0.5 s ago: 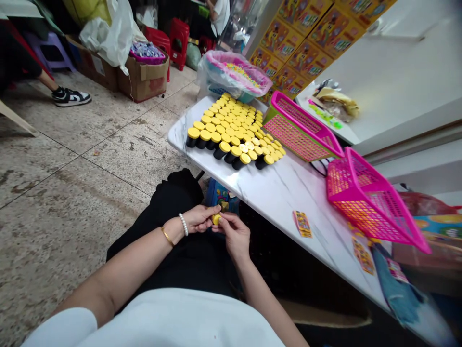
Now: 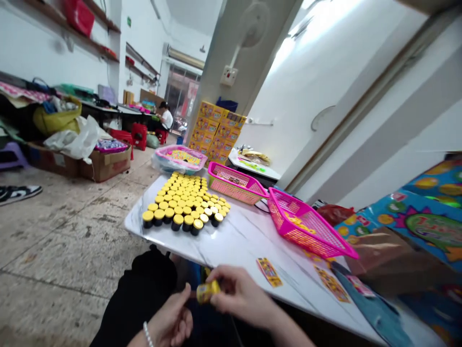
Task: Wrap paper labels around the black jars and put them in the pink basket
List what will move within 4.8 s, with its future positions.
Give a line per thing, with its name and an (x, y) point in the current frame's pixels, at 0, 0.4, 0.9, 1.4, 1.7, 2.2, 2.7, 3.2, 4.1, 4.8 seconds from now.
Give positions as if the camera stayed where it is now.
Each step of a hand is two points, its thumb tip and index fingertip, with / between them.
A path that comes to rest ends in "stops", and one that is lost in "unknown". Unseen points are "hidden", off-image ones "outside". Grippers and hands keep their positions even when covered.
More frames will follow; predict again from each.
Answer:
black jar with yellow lid: (208, 291) (237, 173) (235, 177) stops
colorful yellow paper label: (204, 292) (237, 173) (235, 177) stops
black jar with yellow lid: (148, 219) (148, 219) (148, 219) (148, 219) (148, 219) (148, 219) (147, 221) (151, 281) (162, 296) (230, 312)
colorful yellow paper label: (269, 272) (269, 272) (267, 269) (186, 305) (171, 302) (153, 307) (126, 284) (133, 290) (152, 301) (192, 305)
left hand: (189, 282)/(201, 306) (197, 292)/(197, 297) (205, 297)/(201, 303) (191, 300)/(188, 302) (164, 297)/(159, 296) (149, 302)/(147, 303) (119, 290)/(119, 296) (129, 292)/(131, 297) (148, 305)/(147, 313) (198, 314)/(187, 308)
right hand: (209, 296)/(206, 284) (248, 200)/(248, 198) (267, 261)/(267, 264) (192, 305)/(193, 289) (175, 293)/(179, 318) (155, 298)/(160, 317) (146, 221)/(145, 219) (150, 278)/(158, 274) (156, 301)/(164, 291) (245, 315)/(228, 300)

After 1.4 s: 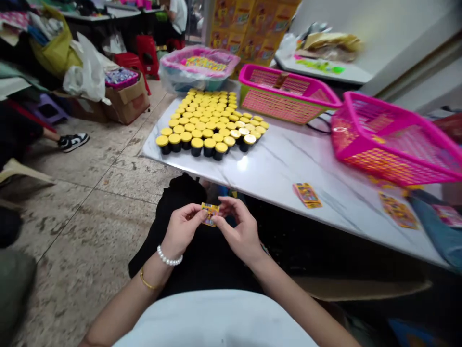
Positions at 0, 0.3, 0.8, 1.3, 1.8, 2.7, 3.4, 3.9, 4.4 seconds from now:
black jar with yellow lid: (163, 145) (163, 145) (163, 145) (162, 148) (175, 197) (188, 207) (249, 222) (256, 234) (264, 251)
colorful yellow paper label: (210, 214) (197, 212) (182, 214) (155, 198) (162, 203) (182, 210) (209, 214) (219, 217) (223, 226)
left hand: (212, 211)/(211, 212) (189, 208)/(185, 207) (174, 211)/(174, 211) (148, 202)/(150, 206) (154, 204)/(160, 207) (177, 212)/(178, 217) (212, 222)/(204, 216) (228, 227)/(219, 220) (227, 232)/(220, 227)
right hand: (214, 214)/(215, 204) (198, 206)/(205, 221) (179, 208)/(186, 220) (160, 148)/(158, 147) (172, 195)/(180, 193) (182, 211)/(190, 205) (269, 227)/(249, 213) (258, 251)/(269, 227) (259, 268)/(270, 246)

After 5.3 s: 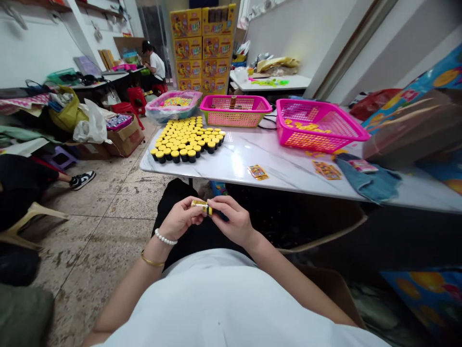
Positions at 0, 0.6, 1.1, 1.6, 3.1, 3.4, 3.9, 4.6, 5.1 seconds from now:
black jar with yellow lid: (206, 209) (210, 208) (210, 211) (207, 215) (210, 214) (209, 210) (205, 220) (206, 223) (211, 225)
colorful yellow paper label: (199, 206) (208, 209) (208, 211) (206, 214) (209, 214) (207, 209) (204, 220) (204, 222) (209, 226)
left hand: (205, 206)/(204, 205) (203, 202)/(202, 206) (208, 216)/(210, 207) (195, 198)/(199, 211) (198, 205)/(199, 214) (198, 207)/(202, 215) (204, 213)/(205, 214) (199, 207)/(202, 217) (198, 203)/(205, 221)
right hand: (214, 211)/(205, 204) (213, 212)/(208, 205) (207, 208)/(208, 213) (203, 219)/(199, 209) (200, 219)/(202, 211) (200, 213)/(202, 208) (202, 213)/(203, 217) (201, 219)/(202, 216) (202, 221)/(200, 215)

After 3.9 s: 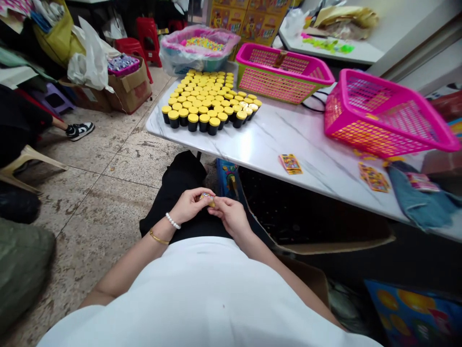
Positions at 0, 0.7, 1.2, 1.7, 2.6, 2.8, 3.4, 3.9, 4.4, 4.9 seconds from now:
black jar with yellow lid: (209, 200) (209, 203) (213, 207) (285, 59) (277, 59) (277, 59) (277, 59) hidden hidden hidden
colorful yellow paper label: (207, 200) (207, 202) (211, 207) (284, 59) (277, 59) (277, 59) (277, 59) hidden hidden hidden
colorful yellow paper label: (291, 164) (291, 164) (291, 164) (291, 164) (252, 157) (208, 178) (201, 185) (191, 181) (187, 180) (188, 177)
left hand: (216, 199)/(215, 198) (210, 190)/(210, 200) (211, 185)/(213, 205) (215, 187)/(218, 195) (215, 179)/(214, 184) (212, 181)/(208, 181) (198, 180)/(194, 181) (186, 178)/(187, 180) stops
right hand: (213, 198)/(212, 201) (211, 204)/(211, 200) (210, 206)/(209, 198) (291, 35)/(292, 39) (257, 158)/(254, 163) (212, 179)/(210, 182) (201, 179)/(203, 187) (195, 177)/(195, 186) (189, 176)/(188, 183) (208, 132)/(214, 127)

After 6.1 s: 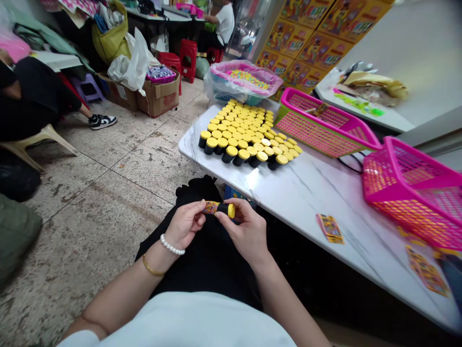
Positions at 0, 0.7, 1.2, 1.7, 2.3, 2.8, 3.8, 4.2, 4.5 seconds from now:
black jar with yellow lid: (226, 210) (227, 217) (227, 222) (227, 217) (227, 215) (225, 217) (242, 229) (236, 227) (236, 229)
left hand: (210, 201)/(209, 208) (215, 205)/(210, 207) (230, 219)/(225, 215) (233, 211)/(227, 210) (226, 209)/(217, 199) (224, 211)/(217, 212) (249, 214)/(242, 224) (240, 215)/(236, 223) (241, 215)/(237, 224)
right hand: (218, 213)/(224, 204) (220, 217)/(224, 209) (233, 229)/(234, 219) (238, 222)/(236, 216) (236, 220)/(238, 214) (236, 226)/(241, 217) (247, 229)/(250, 227) (240, 228)/(243, 225) (242, 226)/(243, 229)

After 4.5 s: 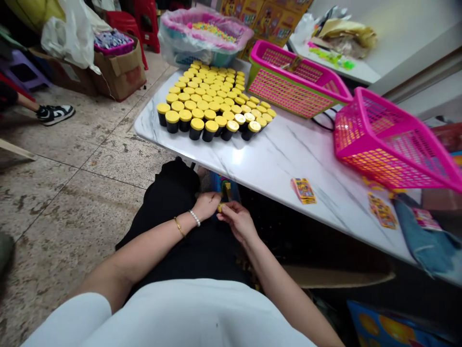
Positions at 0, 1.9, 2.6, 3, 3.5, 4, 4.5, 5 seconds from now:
black jar with yellow lid: (219, 207) (310, 48) (292, 60) stops
colorful yellow paper label: hidden (310, 48) (292, 60) stops
colorful yellow paper label: hidden hidden (308, 185) (222, 198) (207, 202) (203, 197) (196, 173) (190, 183)
colorful yellow paper label: hidden hidden (312, 183) (226, 196) (213, 191) (206, 190) (249, 137) (248, 138)
left hand: (220, 194)/(217, 204) (227, 192)/(226, 199) (238, 198)/(230, 201) (227, 191)/(221, 191) (197, 193)/(198, 195) (207, 175)/(205, 174) (199, 162)/(191, 168) (177, 174)/(180, 183)
right hand: (221, 205)/(223, 207) outside/(390, 22) (313, 175)/(309, 178) (227, 192)/(231, 181) (212, 192)/(204, 202) (203, 189)/(211, 206) (250, 146)/(253, 150) (196, 177)/(194, 195)

